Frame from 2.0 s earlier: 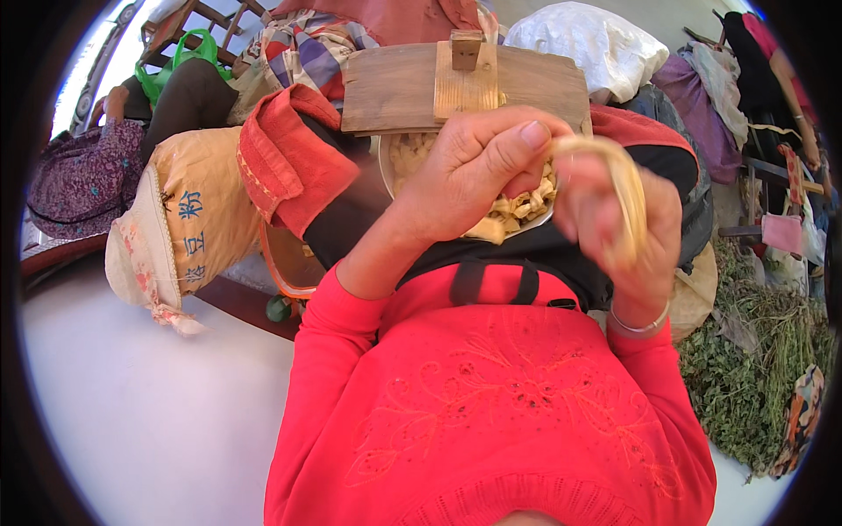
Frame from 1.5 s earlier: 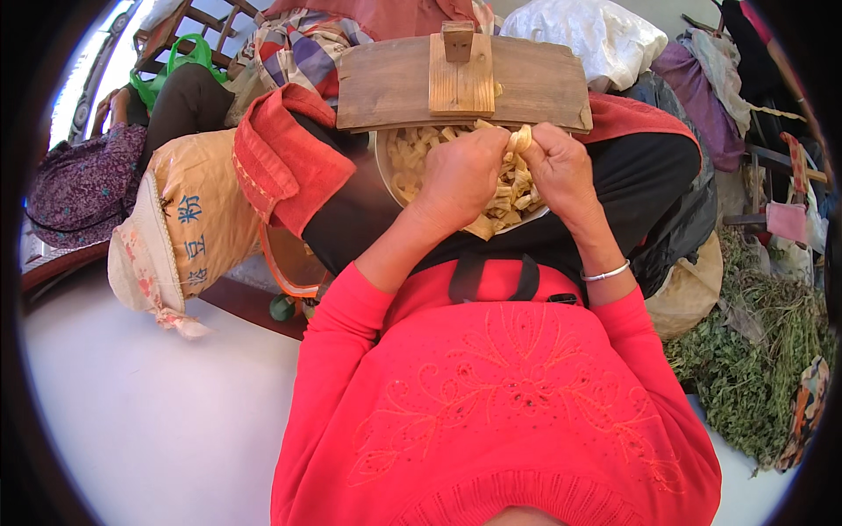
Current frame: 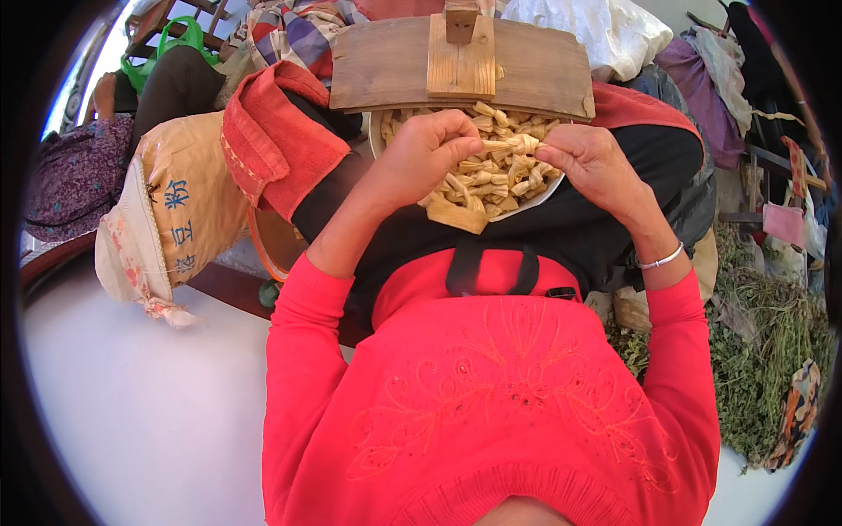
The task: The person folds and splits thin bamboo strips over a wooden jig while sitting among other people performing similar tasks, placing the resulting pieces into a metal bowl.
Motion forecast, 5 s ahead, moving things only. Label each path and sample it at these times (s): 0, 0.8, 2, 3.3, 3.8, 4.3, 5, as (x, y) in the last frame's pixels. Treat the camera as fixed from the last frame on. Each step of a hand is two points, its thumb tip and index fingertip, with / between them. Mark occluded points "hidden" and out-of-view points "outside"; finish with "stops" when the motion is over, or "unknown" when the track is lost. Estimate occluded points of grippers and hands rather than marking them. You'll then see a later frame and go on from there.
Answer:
long pale yellow strip: (507, 145) (425, 65) (523, 108) (485, 129) (488, 113) (450, 69) (529, 166)
left hand: (477, 138)/(474, 140) (412, 60)/(410, 59) (521, 141)/(523, 140) (462, 144)/(457, 138) (466, 107)/(469, 115) (430, 59)/(431, 62) (515, 160)/(498, 162)
right hand: (539, 145)/(560, 151) (503, 101)/(513, 95) (525, 113)/(522, 106) (547, 99)/(550, 68) (519, 106)/(512, 106) (482, 66)/(480, 64) (539, 131)/(550, 145)

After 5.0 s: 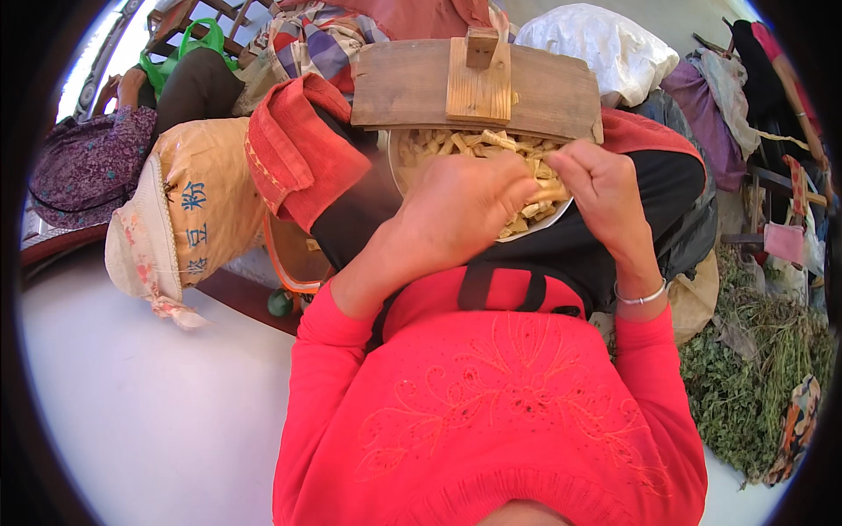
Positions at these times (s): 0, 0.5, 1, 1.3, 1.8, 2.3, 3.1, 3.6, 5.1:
long pale yellow strip: (542, 192) (571, 165) (544, 183) (532, 181) (538, 158) (519, 156) (473, 94) (505, 132) (525, 164)
left hand: (530, 186)/(514, 187) (575, 203)/(581, 194) (523, 188)/(532, 177) (521, 190)/(532, 165) (526, 166)/(523, 182) (496, 166)/(487, 165) (445, 83)/(446, 86) (505, 112)/(518, 126) (517, 174)/(517, 156)
right hand: (552, 159)/(562, 172) (568, 167)/(562, 145) (537, 180)/(530, 191) (531, 175)/(511, 176) (550, 159)/(548, 157) (547, 138)/(545, 109) (504, 95)/(502, 93) (503, 95)/(516, 98) (524, 160)/(511, 166)

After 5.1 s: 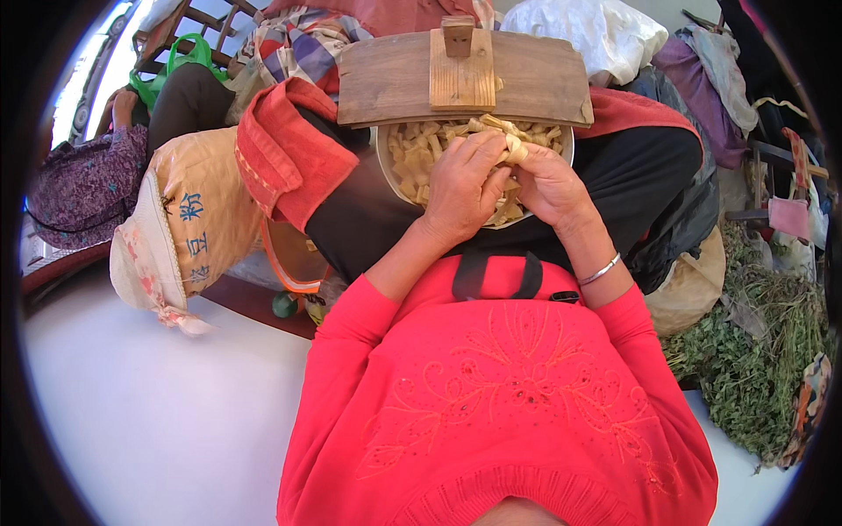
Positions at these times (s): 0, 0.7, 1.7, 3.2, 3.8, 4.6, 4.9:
long pale yellow strip: (513, 149) (498, 208) (462, 76) (510, 115) (511, 150) (495, 153) (499, 157)
left hand: (506, 159)/(504, 141) (482, 188)/(485, 199) (429, 76)/(437, 77) (516, 140)/(521, 126) (507, 161)/(513, 134) (478, 173)/(472, 164) (495, 165)/(484, 158)
right hand: (512, 145)/(499, 151) (594, 73)/(584, 71) (512, 85)/(517, 91) (511, 120)/(500, 100) (508, 146)/(492, 149) (554, 106)/(554, 83) (517, 169)/(511, 154)

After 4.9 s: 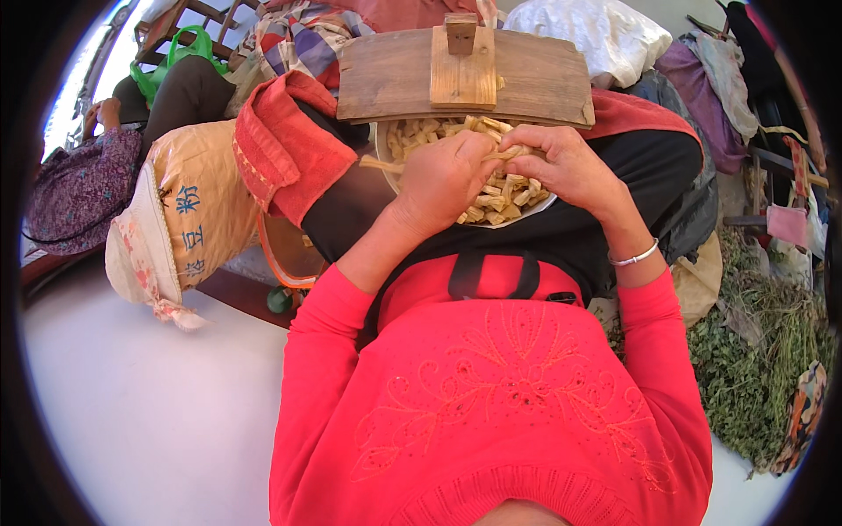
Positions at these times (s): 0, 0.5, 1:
long pale yellow strip: (497, 155) (452, 121) (457, 126)
left hand: (494, 163)/(483, 157) (435, 130)/(460, 150) (472, 156)/(478, 142)
right hand: (516, 168)/(510, 153) (513, 173)/(506, 137) (480, 202)/(471, 183)

